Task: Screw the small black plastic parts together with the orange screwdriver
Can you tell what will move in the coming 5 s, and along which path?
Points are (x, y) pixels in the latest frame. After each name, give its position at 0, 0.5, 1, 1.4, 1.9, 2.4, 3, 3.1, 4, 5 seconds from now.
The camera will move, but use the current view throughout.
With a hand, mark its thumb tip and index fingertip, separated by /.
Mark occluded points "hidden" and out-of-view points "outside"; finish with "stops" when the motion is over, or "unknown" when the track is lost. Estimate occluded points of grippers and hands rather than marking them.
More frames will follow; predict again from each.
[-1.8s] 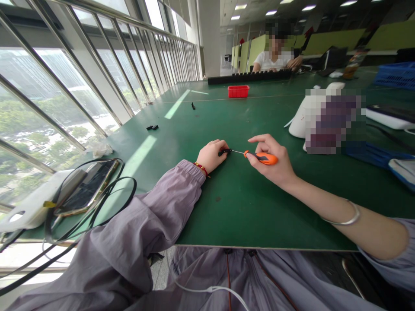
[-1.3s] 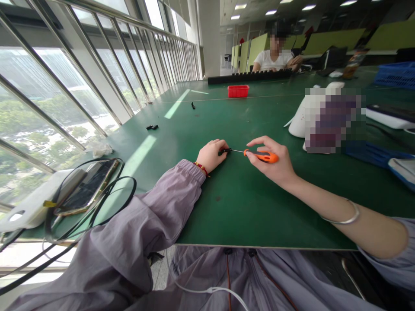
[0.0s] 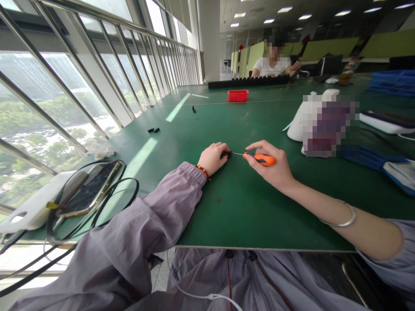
orange and black screwdriver: (260, 159) (262, 152) (263, 158) (264, 155) (264, 155) (264, 149) (269, 153) (267, 153) (266, 148) (268, 155)
right hand: (247, 158)/(249, 154) (251, 156)/(254, 143) (251, 156)/(255, 141) (252, 154)/(256, 141) (250, 153)/(255, 146) (254, 149)/(258, 142) (255, 148)/(260, 143) (255, 149)/(260, 145) (257, 149)/(262, 139) (255, 150)/(259, 148)

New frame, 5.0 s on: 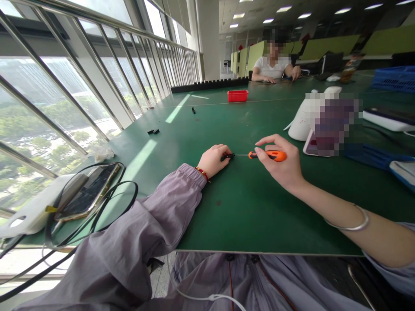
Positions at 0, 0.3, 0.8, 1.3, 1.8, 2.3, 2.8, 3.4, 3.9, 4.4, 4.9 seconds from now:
right hand: (254, 150)/(259, 148) (254, 152)/(259, 143) (256, 148)/(258, 149) (257, 149)/(260, 144) (257, 151)/(260, 137) (253, 152)/(258, 142) (254, 150)/(258, 149) (255, 153)/(259, 138) (254, 156)/(258, 145) (252, 154)/(256, 148) (252, 154)/(255, 155)

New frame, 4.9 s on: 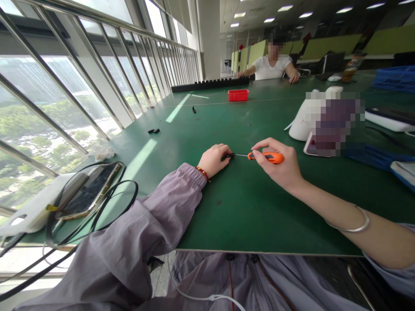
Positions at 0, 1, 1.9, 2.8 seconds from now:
right hand: (253, 154)/(255, 155) (256, 154)/(258, 142) (254, 154)/(260, 134) (253, 155)/(255, 144)

